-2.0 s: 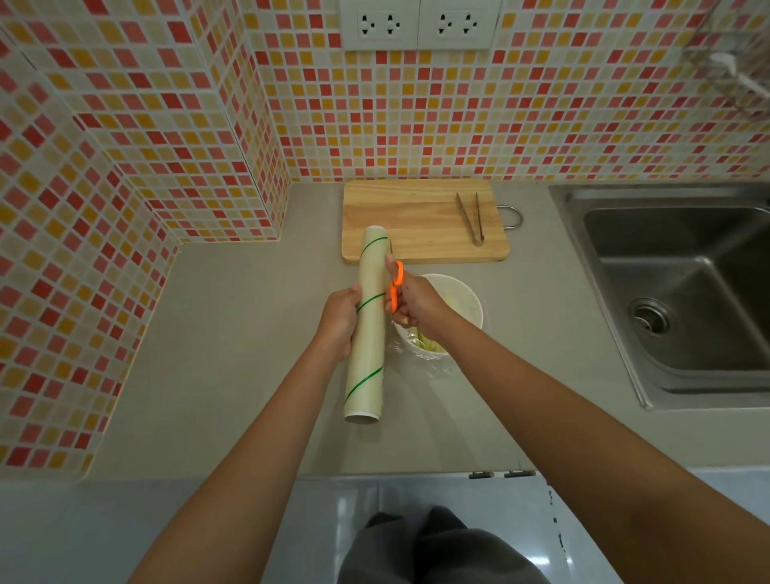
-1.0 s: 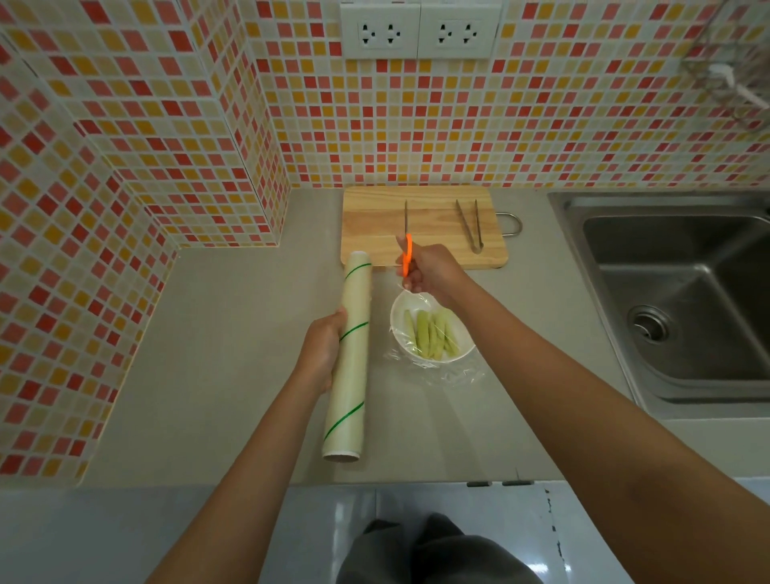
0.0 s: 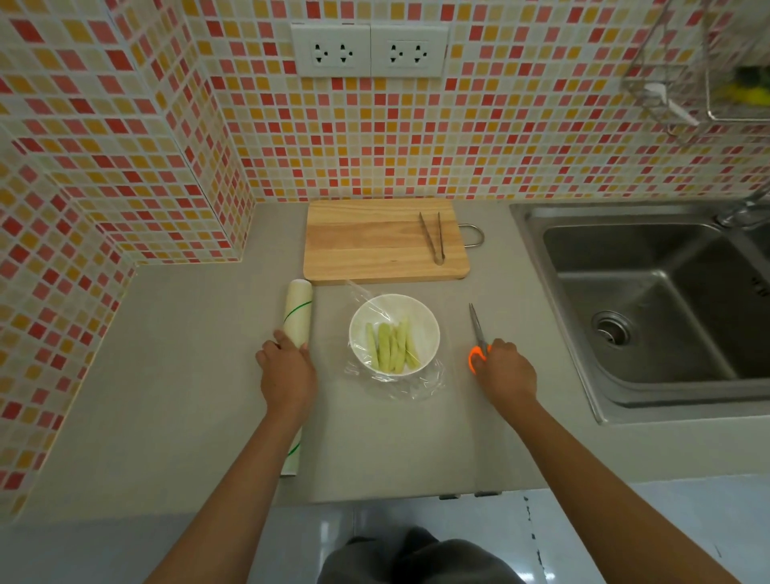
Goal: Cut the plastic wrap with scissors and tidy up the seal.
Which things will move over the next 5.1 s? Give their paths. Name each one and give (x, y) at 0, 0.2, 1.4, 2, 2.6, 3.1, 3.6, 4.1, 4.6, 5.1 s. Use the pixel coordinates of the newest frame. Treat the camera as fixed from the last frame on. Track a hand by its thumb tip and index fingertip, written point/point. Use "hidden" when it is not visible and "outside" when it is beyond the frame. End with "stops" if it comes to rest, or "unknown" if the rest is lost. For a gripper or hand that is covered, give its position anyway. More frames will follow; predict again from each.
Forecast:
orange-handled scissors: (480, 342) (481, 342) (482, 306) stops
white bowl of cucumber sticks: (395, 336) (395, 336) (408, 348) stops
clear sheet of plastic wrap: (393, 343) (393, 343) (408, 356) (406, 355) (406, 356) (409, 351) stops
left hand: (301, 346)/(273, 334) (303, 345)/(270, 332) (363, 315)/(367, 330) (362, 318)/(366, 335) (362, 331)/(354, 319) (356, 329)/(353, 308) (354, 314)/(355, 295) (356, 316)/(356, 299) (355, 316)/(357, 299) (337, 303)/(360, 307)
right hand: (481, 350)/(493, 358) (484, 351)/(497, 356) (442, 318)/(425, 318) (446, 319)/(428, 320) (443, 318)/(426, 321) (452, 304)/(438, 299) (420, 294)/(415, 299) (419, 299)/(416, 309) (406, 296)/(393, 304) (428, 308)/(411, 310)

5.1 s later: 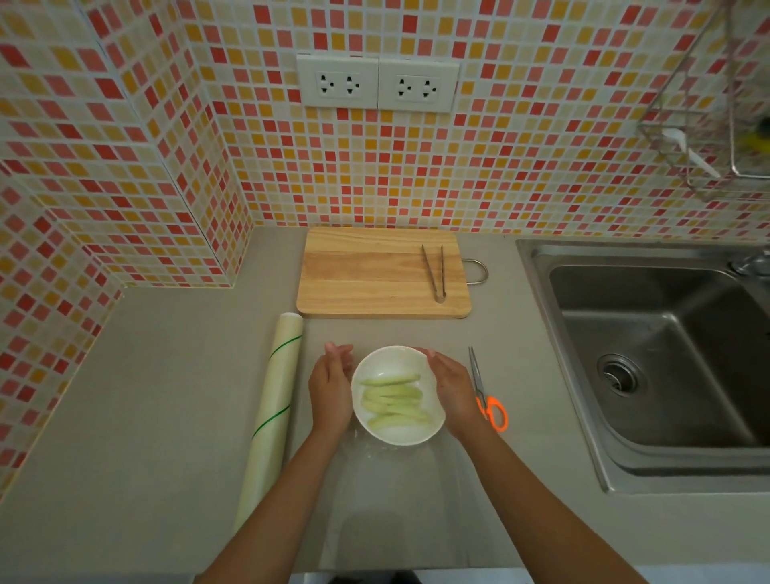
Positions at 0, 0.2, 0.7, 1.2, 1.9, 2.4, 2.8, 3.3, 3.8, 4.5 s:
white bowl of cucumber sticks: (398, 395) (403, 397) (403, 402) (404, 402) (403, 403) (395, 399) (394, 400) (390, 399) (389, 402) (384, 409)
clear sheet of plastic wrap: (397, 397) (401, 400) (400, 404) (402, 404) (403, 403) (395, 399) (394, 400) (390, 399) (389, 402) (384, 409)
left hand: (328, 345)/(353, 348) (342, 348)/(364, 378) (363, 360)/(364, 385) (350, 361)/(349, 357) (342, 356)/(364, 345) (327, 371)/(339, 354) (337, 367)/(364, 358) (331, 368)/(335, 348) (343, 357)/(357, 341) (345, 360)/(363, 348)
right hand: (425, 354)/(407, 354) (431, 356)/(413, 355) (434, 360)/(415, 360) (436, 361)/(416, 361) (425, 352)/(403, 363) (421, 333)/(398, 342) (408, 341)/(387, 358) (427, 334)/(398, 345) (411, 337)/(387, 359) (395, 362)/(418, 377)

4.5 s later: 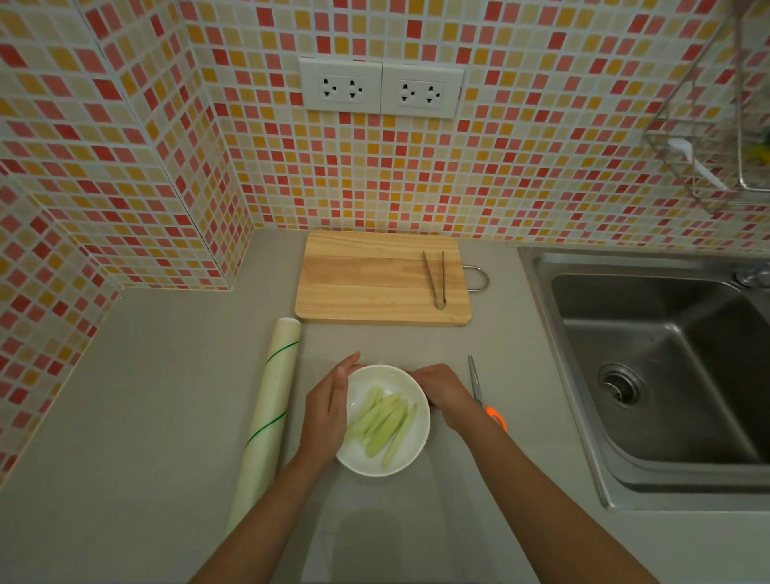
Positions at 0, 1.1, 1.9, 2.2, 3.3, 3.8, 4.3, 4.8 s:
white bowl of cucumber sticks: (381, 419) (380, 417) (384, 398) (389, 393) (395, 383) (398, 388) (398, 378) (393, 374)
clear sheet of plastic wrap: (381, 419) (380, 417) (384, 398) (389, 393) (395, 381) (398, 385) (398, 375) (393, 372)
left hand: (342, 368)/(360, 355) (284, 375)/(302, 358) (318, 372)/(353, 365) (328, 377)/(357, 362) (335, 352)/(375, 361) (351, 347)/(380, 358) (356, 345)/(372, 333) (339, 343)/(363, 334)
right hand: (394, 370)/(416, 386) (424, 364)/(404, 368) (424, 358)/(402, 377) (433, 360)/(409, 376) (435, 348)/(413, 357) (435, 348)/(413, 360) (458, 327)/(426, 328) (468, 343)/(413, 344)

